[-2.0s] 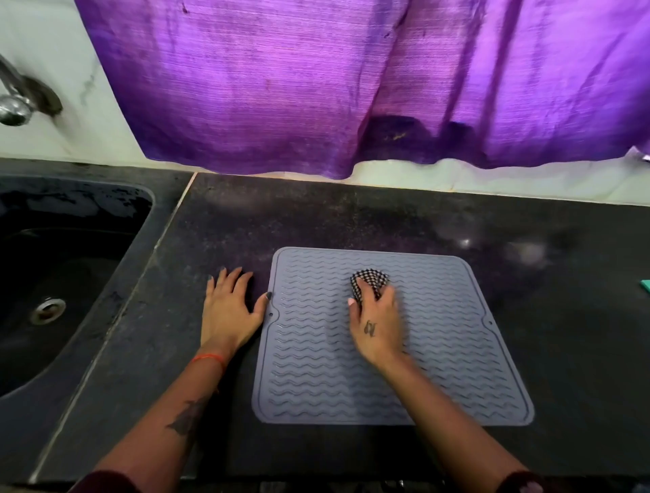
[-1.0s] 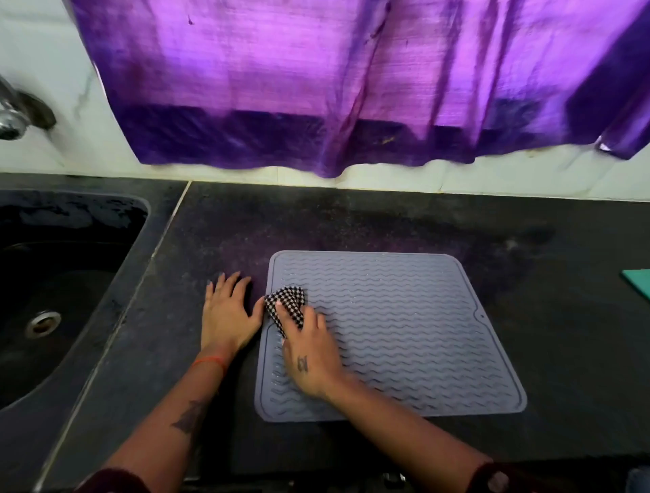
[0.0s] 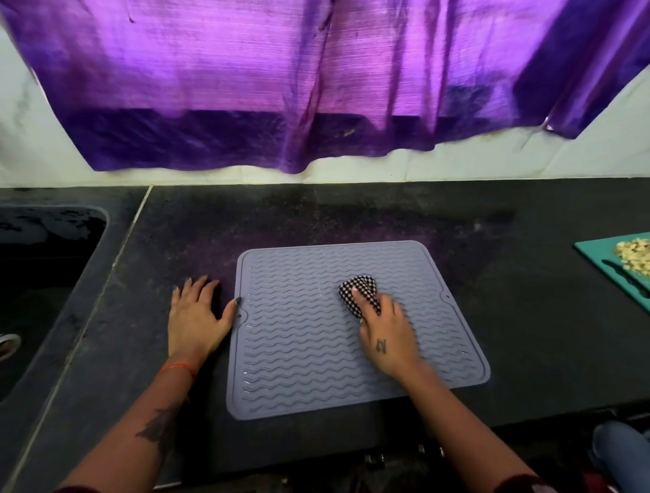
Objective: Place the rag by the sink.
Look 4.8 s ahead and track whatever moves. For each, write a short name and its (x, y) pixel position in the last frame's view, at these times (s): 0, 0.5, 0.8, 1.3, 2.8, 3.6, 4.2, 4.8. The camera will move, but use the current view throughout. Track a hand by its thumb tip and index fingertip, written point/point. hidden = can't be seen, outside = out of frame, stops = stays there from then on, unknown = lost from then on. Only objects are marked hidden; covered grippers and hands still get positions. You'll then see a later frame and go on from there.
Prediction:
black-and-white checkered rag: (360, 295) (417, 287) (429, 292) (431, 321) (268, 332) (237, 397) (307, 392) (371, 383)
right hand: (361, 317)/(357, 285) (420, 311)/(417, 285) (433, 316)/(431, 289) (429, 347)/(435, 318) (258, 388)/(261, 334) (265, 408)/(232, 379) (335, 395)/(308, 372) (410, 386)/(379, 365)

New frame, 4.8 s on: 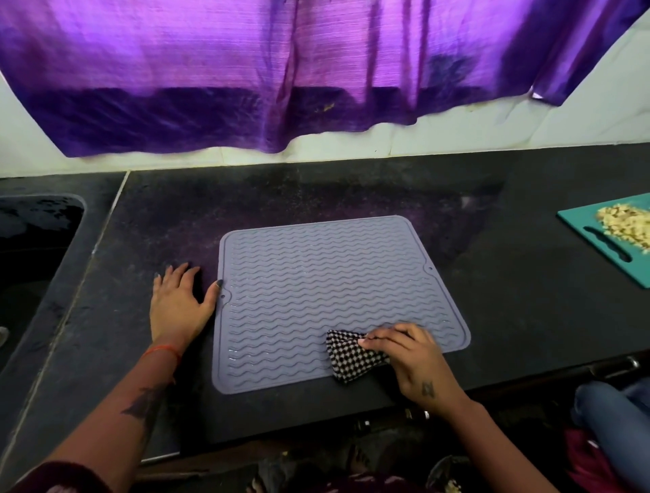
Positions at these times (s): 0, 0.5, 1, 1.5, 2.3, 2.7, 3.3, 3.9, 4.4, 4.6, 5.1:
black-and-white checkered rag: (354, 354) (391, 323) (417, 296) (354, 278) (251, 247) (247, 217) (248, 248) (243, 267) (234, 316) (232, 316) (234, 362)
right hand: (392, 355)/(361, 337) (426, 338)/(402, 312) (436, 313)/(422, 287) (342, 286)/(339, 277) (268, 258)/(262, 226) (264, 219)/(254, 202) (280, 249)/(248, 228) (274, 263)/(238, 243) (276, 323)/(231, 299) (268, 314)/(228, 296) (277, 370)/(235, 352)

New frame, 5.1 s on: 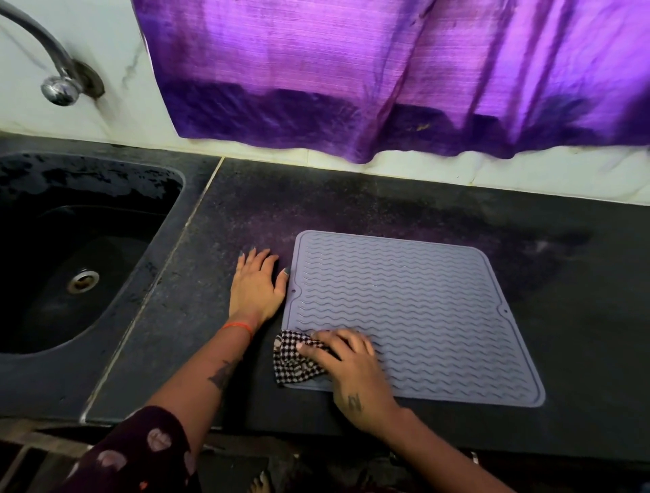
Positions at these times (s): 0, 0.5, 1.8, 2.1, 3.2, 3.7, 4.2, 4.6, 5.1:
black-and-white checkered rag: (299, 357) (317, 381) (379, 323) (369, 292) (365, 244) (389, 242) (402, 262) (405, 283) (418, 338)
left hand: (283, 270)/(274, 257) (292, 274)/(277, 260) (333, 272)/(326, 251) (333, 272)/(327, 251) (334, 270)/(326, 253) (334, 270)/(327, 255) (332, 271)/(327, 252) (332, 271)/(327, 252) (332, 273)/(328, 258)
right hand: (338, 376)/(301, 347) (350, 385)/(321, 362) (412, 336)/(386, 309) (399, 308)/(368, 275) (388, 255)/(365, 226) (412, 251)/(389, 225) (425, 269)/(407, 245) (427, 294)/(411, 269) (448, 353)/(426, 324)

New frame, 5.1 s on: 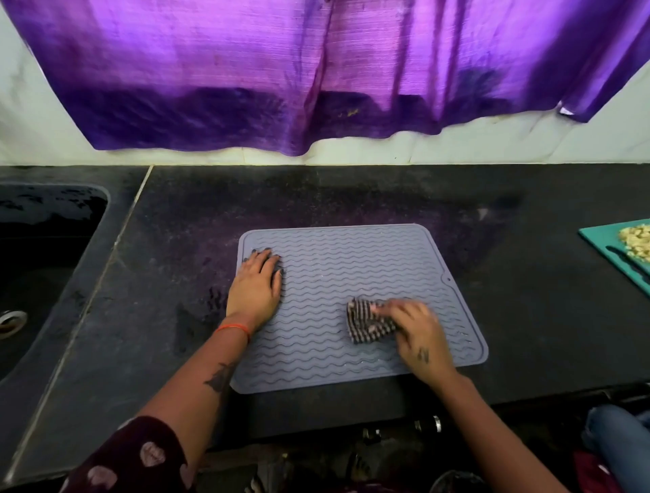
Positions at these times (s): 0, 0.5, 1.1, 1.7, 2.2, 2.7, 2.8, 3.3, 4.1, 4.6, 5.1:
black-and-white checkered rag: (370, 320) (380, 352) (416, 367) (412, 320) (383, 276) (375, 256) (378, 251) (376, 231) (395, 231) (403, 244) (400, 274)
left hand: (278, 270)/(274, 256) (278, 270)/(274, 257) (296, 262)/(284, 241) (309, 269)/(299, 249) (314, 266)/(300, 244) stops
right hand: (399, 329)/(375, 305) (414, 363)/(383, 336) (451, 377)/(419, 346) (446, 325)/(416, 300) (414, 279)/(390, 259) (398, 261)/(378, 243) (401, 252)/(379, 237) (398, 237)/(379, 219) (418, 237)/(402, 221) (426, 252)/(408, 234) (431, 284)/(409, 262)

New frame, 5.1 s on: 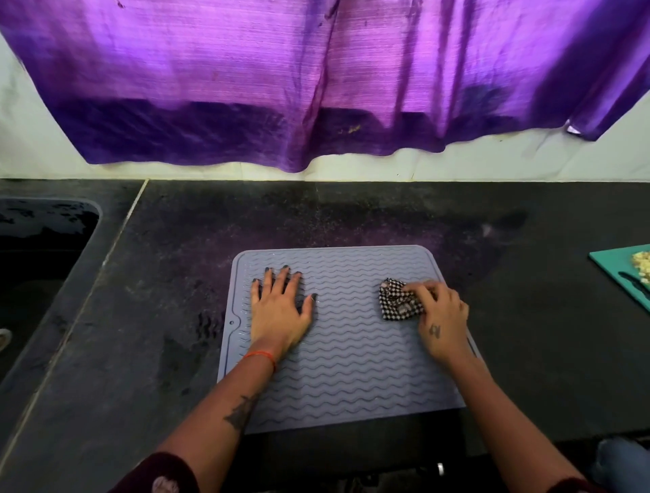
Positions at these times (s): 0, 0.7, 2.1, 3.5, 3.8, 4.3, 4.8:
black-and-white checkered rag: (400, 300) (422, 324) (440, 351) (371, 248) (314, 250) (244, 260) (238, 307)
left hand: (312, 292)/(297, 268) (312, 293)/(297, 269) (268, 314)/(269, 294) (228, 317)/(204, 280) (228, 316)/(203, 281) (228, 314)/(201, 279) (216, 312)/(194, 284)
right hand: (433, 312)/(410, 287) (455, 339)/(430, 311) (446, 370)/(442, 346) (376, 259)/(370, 243) (321, 261)/(315, 242) (258, 268)/(240, 252) (256, 316)/(230, 299)

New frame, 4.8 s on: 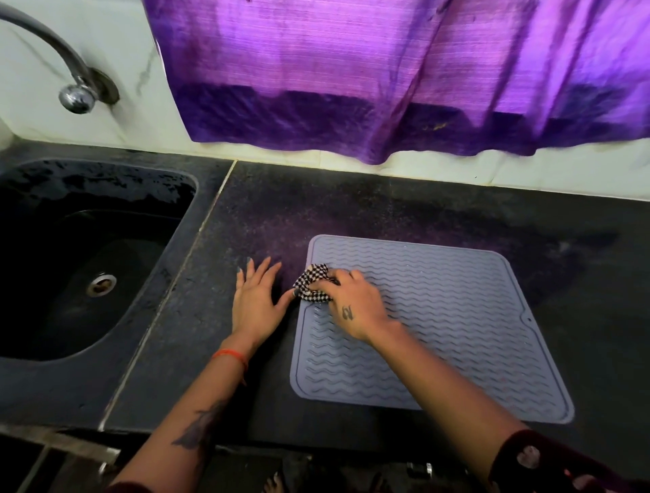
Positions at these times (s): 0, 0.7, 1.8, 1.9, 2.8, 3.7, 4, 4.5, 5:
black-and-white checkered rag: (316, 284) (313, 364) (494, 372) (511, 372) (462, 306) (143, 245) (58, 202) (25, 171) (10, 151)
left hand: (294, 285)/(277, 257) (325, 276)/(316, 258) (343, 291)/(332, 266) (343, 291)/(332, 265) (303, 297)/(295, 280) (134, 243)/(133, 234) (47, 199)/(36, 190) (22, 183)/(18, 161) (2, 151)/outside
right hand: (332, 295)/(309, 276) (332, 395)/(309, 376) (505, 394)/(492, 374) (522, 392)/(509, 373) (467, 296)/(467, 292) (147, 230)/(145, 233) (65, 188)/(68, 191) (50, 173)/(27, 163) (26, 164)/(25, 147)

